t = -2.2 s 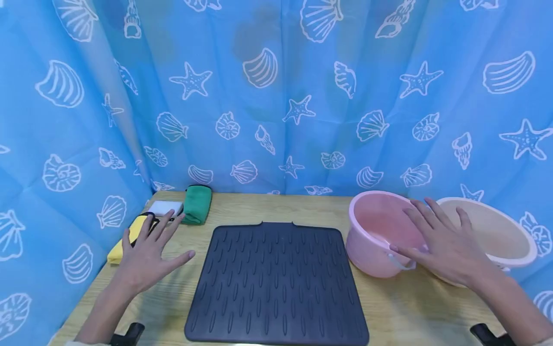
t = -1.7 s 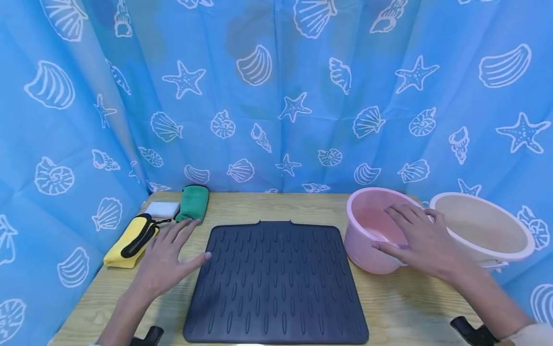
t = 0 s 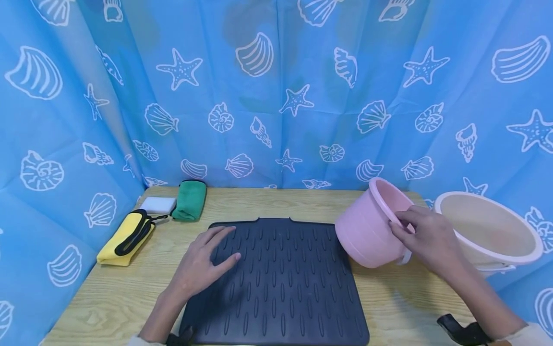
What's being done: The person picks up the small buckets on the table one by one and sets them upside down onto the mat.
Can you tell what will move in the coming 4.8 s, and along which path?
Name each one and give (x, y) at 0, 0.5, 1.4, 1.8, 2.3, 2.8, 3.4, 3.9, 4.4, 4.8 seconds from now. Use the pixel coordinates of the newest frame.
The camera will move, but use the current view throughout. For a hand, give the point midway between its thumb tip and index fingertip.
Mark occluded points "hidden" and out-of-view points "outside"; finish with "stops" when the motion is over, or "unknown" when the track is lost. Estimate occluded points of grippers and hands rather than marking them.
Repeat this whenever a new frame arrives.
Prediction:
small pink plastic bucket: (374, 225) (368, 225) (357, 219) (351, 216) (343, 215) (333, 214) (316, 214) (308, 214) (288, 213) (261, 213)
left hand: (244, 238) (248, 236) (264, 230) (275, 223) (287, 216) (291, 208) (285, 203) (281, 205) (261, 204) (235, 207)
right hand: (390, 221) (394, 217) (388, 211) (384, 209) (378, 210) (368, 209) (355, 209) (346, 210) (352, 221) (351, 233)

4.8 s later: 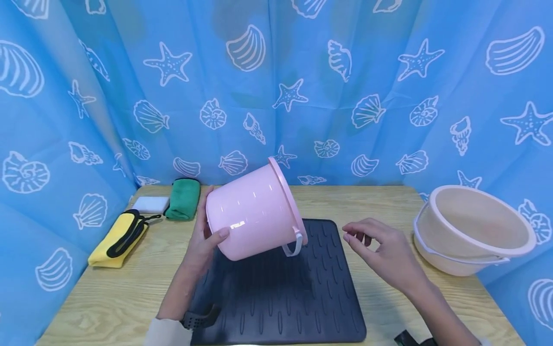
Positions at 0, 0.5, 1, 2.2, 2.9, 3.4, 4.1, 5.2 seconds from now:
small pink plastic bucket: (256, 211) (228, 218) (208, 223) (178, 228) (165, 230) (151, 227) (147, 224) (173, 224)
left hand: (228, 206) (200, 213) (182, 216) (152, 220) (138, 222) (124, 221) (120, 214) (165, 204)
right hand: (346, 231) (347, 251) (345, 266) (335, 291) (333, 305) stops

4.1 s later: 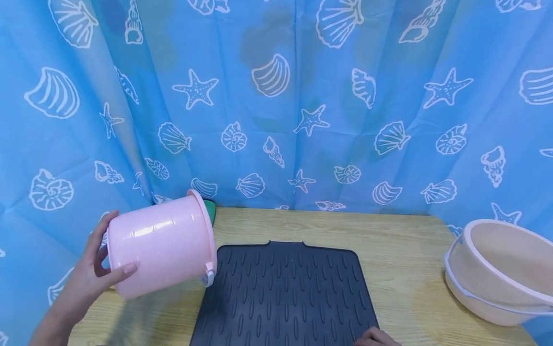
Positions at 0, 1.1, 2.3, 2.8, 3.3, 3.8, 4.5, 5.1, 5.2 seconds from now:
small pink plastic bucket: (163, 244) (190, 246) (223, 254) (230, 255) (236, 254) (244, 256) (249, 258) stops
left hand: (138, 232) (183, 225) (220, 228) (232, 227) (245, 225) (260, 229) (274, 234) (279, 236) (283, 236)

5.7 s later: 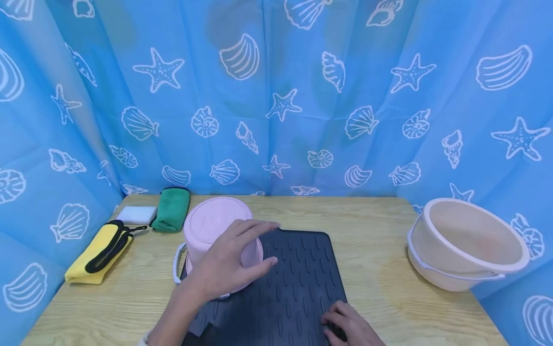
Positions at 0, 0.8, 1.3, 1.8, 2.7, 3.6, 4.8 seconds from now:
left hand: (281, 240) (305, 297) (302, 312) (297, 319) (296, 330) stops
right hand: (324, 320) (325, 320) (324, 320) (324, 320) (339, 297) (406, 238) (446, 245)

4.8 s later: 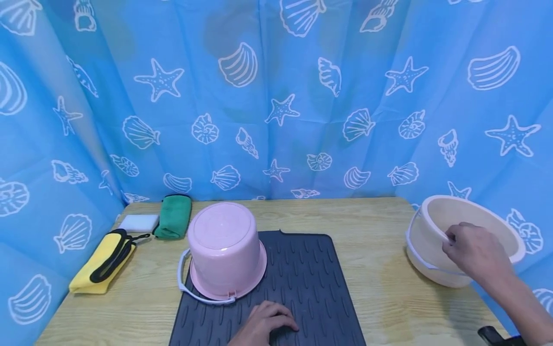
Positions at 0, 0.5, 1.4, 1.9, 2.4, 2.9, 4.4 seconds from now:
small beige plastic bucket: (462, 240) (429, 232) (387, 229) (369, 227) (360, 225) (354, 224) (325, 211)
left hand: (299, 333) (300, 334) (301, 331) (299, 329) (298, 258) (300, 229) (299, 205)
right hand: (446, 241) (435, 232) (413, 229) (397, 227) (389, 224) (386, 222) (375, 250)

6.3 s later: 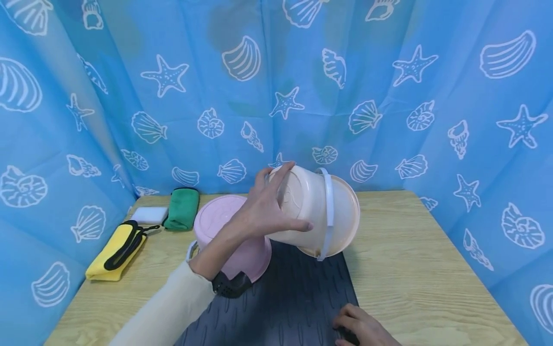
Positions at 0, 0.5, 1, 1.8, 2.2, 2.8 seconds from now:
small beige plastic bucket: (314, 211) (310, 214) (308, 217) (309, 230) stops
left hand: (306, 190) (305, 189) (313, 193) (321, 204) stops

